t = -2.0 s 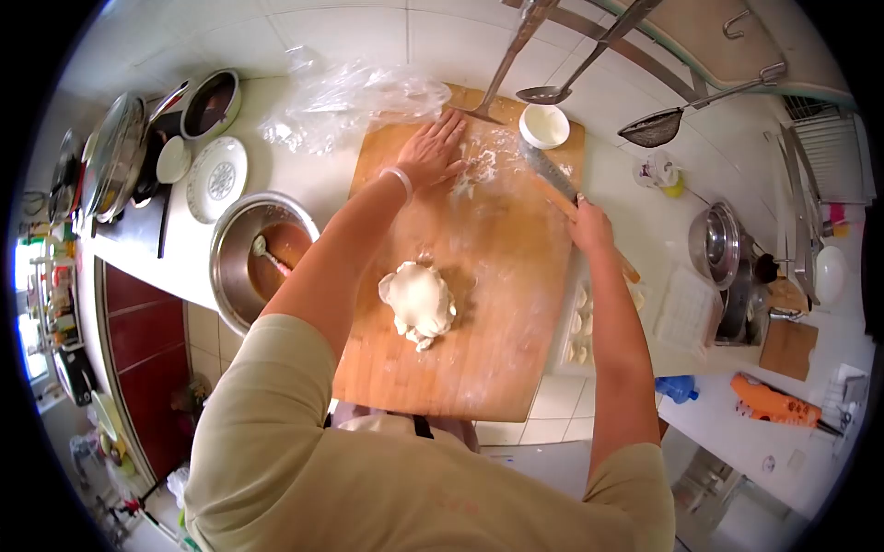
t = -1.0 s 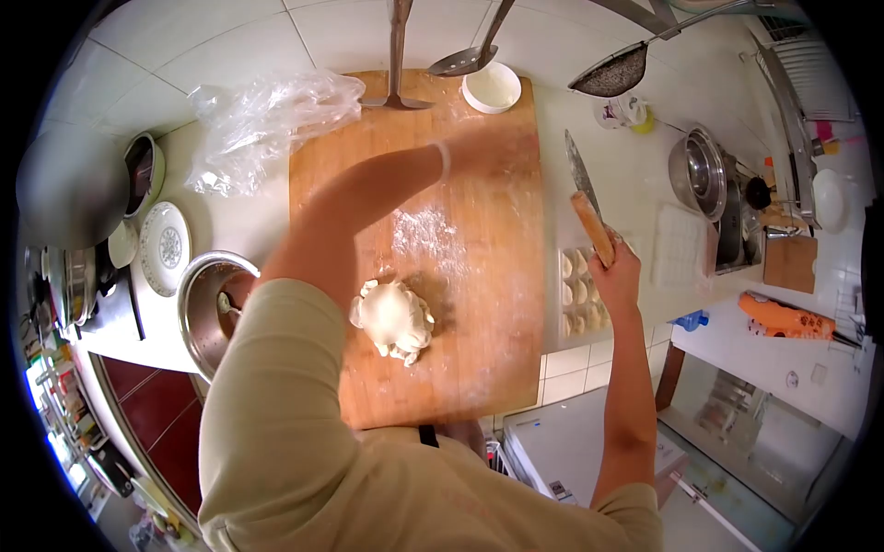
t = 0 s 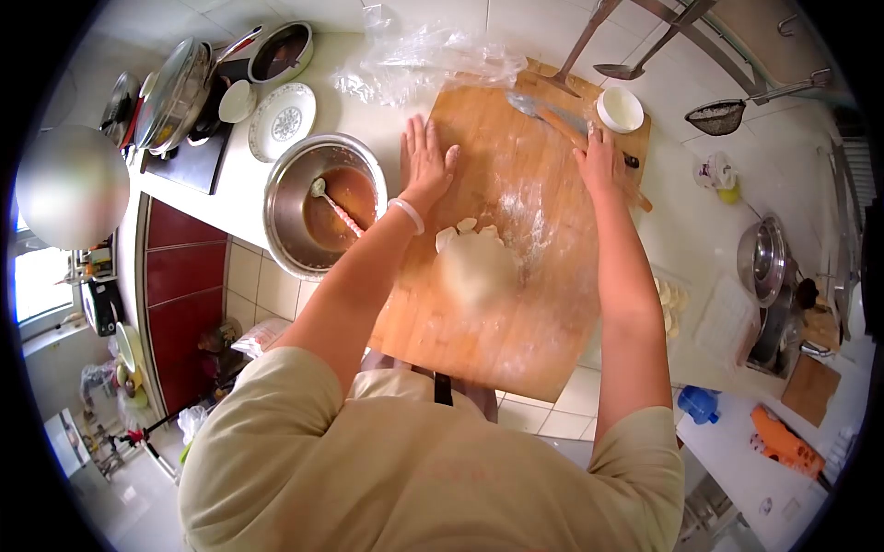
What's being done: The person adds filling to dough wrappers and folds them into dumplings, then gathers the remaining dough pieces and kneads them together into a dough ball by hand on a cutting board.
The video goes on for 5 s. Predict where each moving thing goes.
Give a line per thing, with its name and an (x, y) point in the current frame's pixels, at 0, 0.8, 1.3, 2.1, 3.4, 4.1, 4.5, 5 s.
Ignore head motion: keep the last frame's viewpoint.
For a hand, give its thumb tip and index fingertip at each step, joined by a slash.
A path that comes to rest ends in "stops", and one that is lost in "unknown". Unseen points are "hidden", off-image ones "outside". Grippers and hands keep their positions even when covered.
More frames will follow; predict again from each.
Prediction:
wooden rolling pin: (595, 153) (580, 180) stops
lump of dough: (475, 262) (483, 248) (483, 291) (481, 291) (480, 287) (497, 267) (483, 278) (484, 273)
left hand: (457, 148)/(440, 123) (462, 241)/(450, 215) (523, 237)/(520, 233) (476, 260)/(471, 257) (512, 241)/(498, 239) (541, 252)/(535, 240) (517, 253)/(513, 251) (525, 266)/(522, 258)
right hand: (580, 150)/(588, 133) (499, 256)/(508, 230) (514, 289)/(517, 270) (521, 288)/(522, 276) (493, 292)/(504, 272) (547, 257)/(548, 237) (506, 293)/(512, 275) (534, 305)/(538, 287)

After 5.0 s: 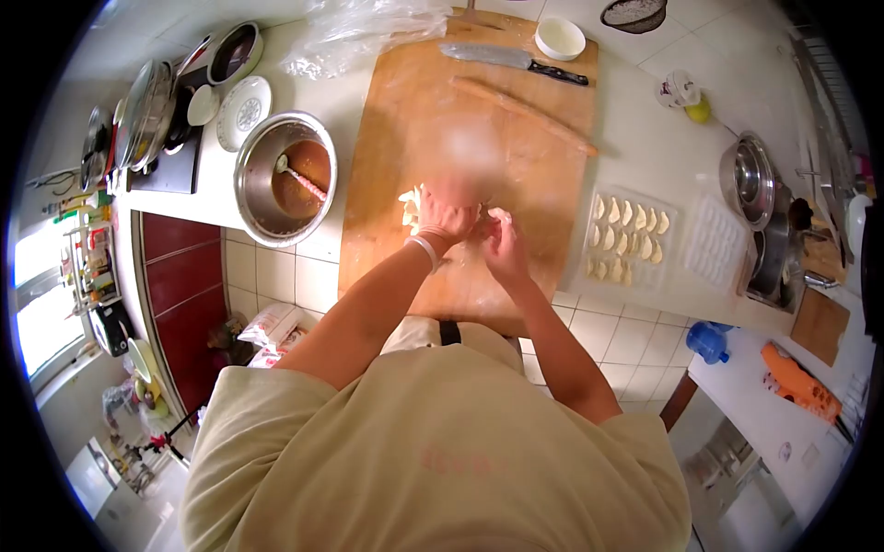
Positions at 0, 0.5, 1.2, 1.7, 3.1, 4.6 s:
lump of dough: (441, 213) (446, 193) (456, 224) (459, 218) (466, 211) (454, 192)
left hand: (475, 197)/(472, 191) (481, 165)/(472, 153) (489, 178)/(482, 173) (477, 161)/(466, 159) (479, 172)/(472, 159) (456, 127)/(464, 152)
right hand: (492, 235)/(492, 216) (430, 267)/(434, 255) (492, 219)/(501, 206) (473, 204)/(486, 196) (433, 236)/(423, 225) (466, 200)/(476, 190)

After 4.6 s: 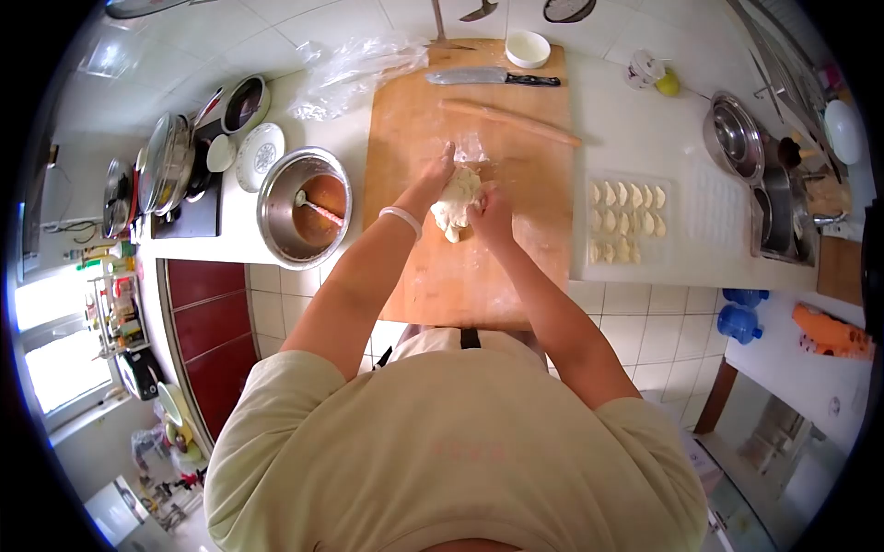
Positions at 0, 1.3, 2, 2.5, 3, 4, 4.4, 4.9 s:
lump of dough: (457, 199) (453, 264) (447, 257) (467, 255) (470, 260) (457, 244) (462, 238) (459, 247)
left hand: (450, 141)/(462, 165) (449, 223)/(444, 229) (449, 215)/(444, 223) (474, 214)/(465, 222) (480, 217)/(472, 220) (464, 214)/(460, 213) (444, 189)/(450, 215) (459, 227)/(459, 226)
right hand: (469, 203)/(477, 193) (456, 256)/(458, 244) (465, 155)/(463, 127) (478, 254)/(477, 231) (486, 250)/(498, 233) (478, 273)/(480, 270) (458, 244)/(468, 233) (471, 251)/(467, 223)

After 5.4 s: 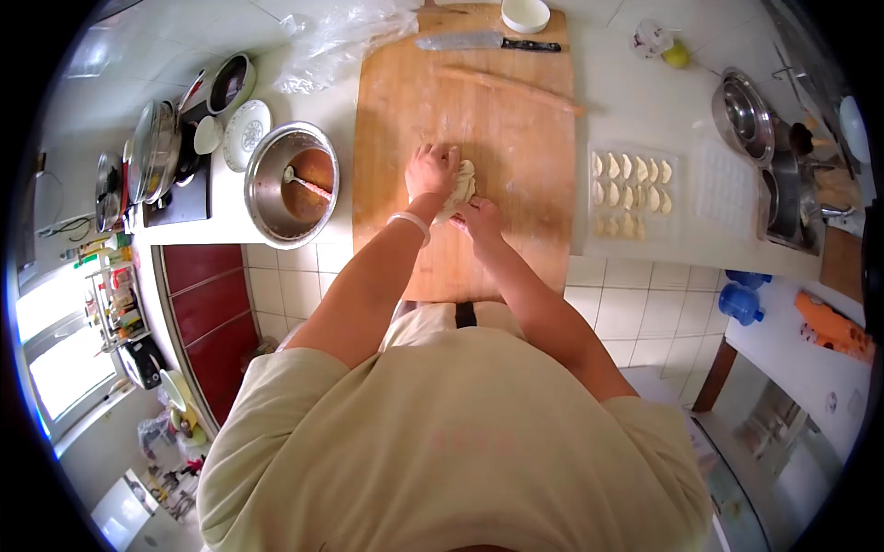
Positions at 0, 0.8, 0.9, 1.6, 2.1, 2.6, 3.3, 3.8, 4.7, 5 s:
lump of dough: (452, 188) (459, 198) (459, 190) (460, 222) (455, 196) (455, 207) (470, 174) (453, 211) (471, 183) (466, 197)
left hand: (455, 147)/(444, 156) (469, 171)/(464, 171) (469, 154)/(463, 155) (463, 193)/(460, 199) (479, 165)/(472, 165) (466, 138)/(473, 175) (484, 145)/(477, 147) (457, 139)/(469, 174) (493, 144)/(485, 146) (464, 136)/(467, 164)
right hand: (453, 204)/(455, 201) (495, 207)/(500, 188) (489, 207)/(494, 195) (466, 216)/(469, 202) (482, 219)/(484, 214) (465, 211)/(474, 186) (497, 211)/(504, 198) (460, 214)/(470, 192) (487, 210)/(485, 207) (470, 200)/(481, 191)

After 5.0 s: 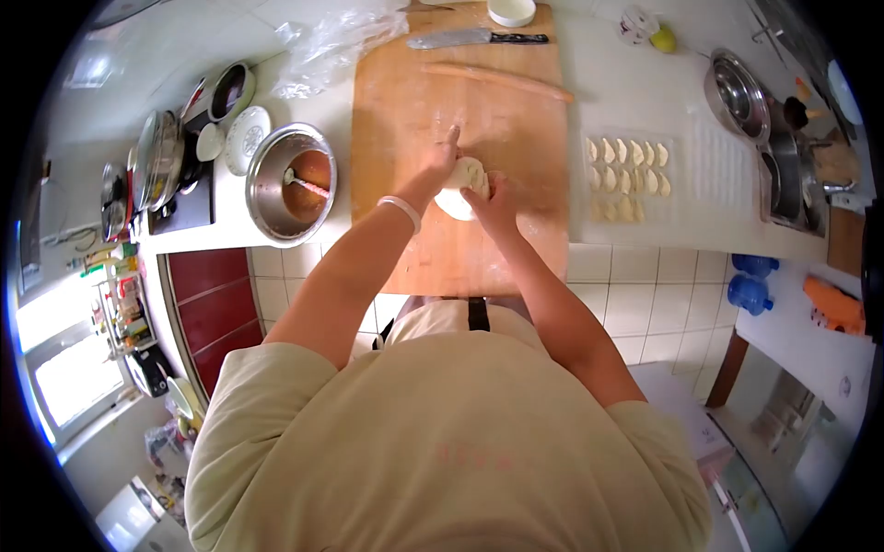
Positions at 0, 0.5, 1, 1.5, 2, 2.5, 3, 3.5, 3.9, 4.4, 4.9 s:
lump of dough: (461, 188) (468, 207) (465, 171) (445, 206) (465, 200) (465, 172) (454, 204) (465, 171) (465, 163) (453, 202) (450, 167)
left hand: (456, 127)/(461, 156) (467, 182)/(463, 184) (486, 132)/(478, 137) (457, 142)/(466, 181) (473, 172)/(467, 172) (480, 130)/(472, 136) (461, 159)/(457, 174) (486, 137)/(480, 143) (486, 116)/(478, 127) (460, 169)/(456, 179) (474, 141)/(467, 142)
right hand: (465, 189)/(476, 181) (480, 205)/(479, 180) (468, 209)/(482, 200) (452, 214)/(459, 186) (498, 204)/(495, 184) (466, 190)/(465, 189) (459, 205)/(463, 175) (501, 195)/(507, 177) (453, 188)/(455, 183) (461, 206)/(460, 183) (482, 202)/(487, 188)

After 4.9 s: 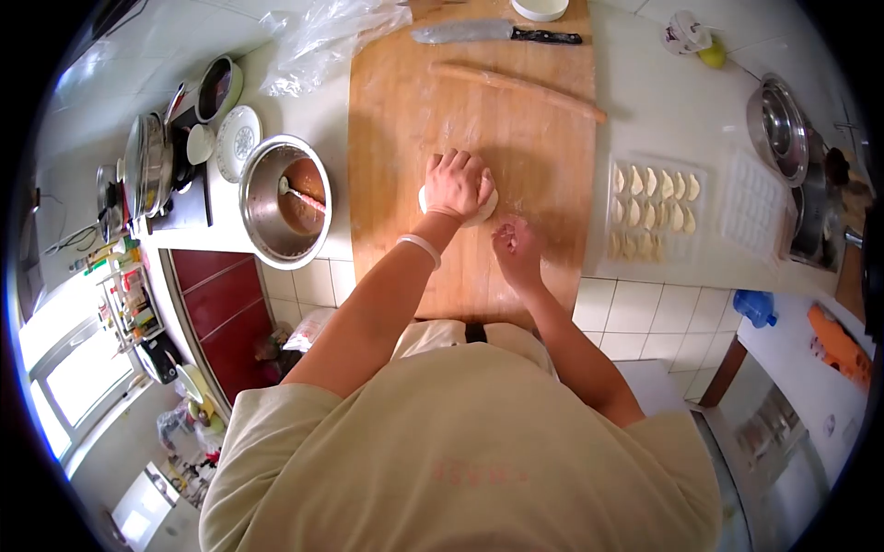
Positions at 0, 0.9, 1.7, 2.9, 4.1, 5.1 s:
lump of dough: (459, 200) (460, 252) (470, 195) (463, 203) (462, 210) (467, 244)
left hand: (486, 171)/(479, 169) (464, 220)/(461, 220) (490, 148)/(480, 154) (491, 154)/(484, 159) (492, 177)/(486, 179) (470, 223)/(466, 222)
right hand: (493, 236)/(498, 219) (469, 245)/(468, 221) (479, 208)/(481, 206) (472, 230)/(476, 229) (489, 248)/(491, 239) (496, 254)/(495, 231)

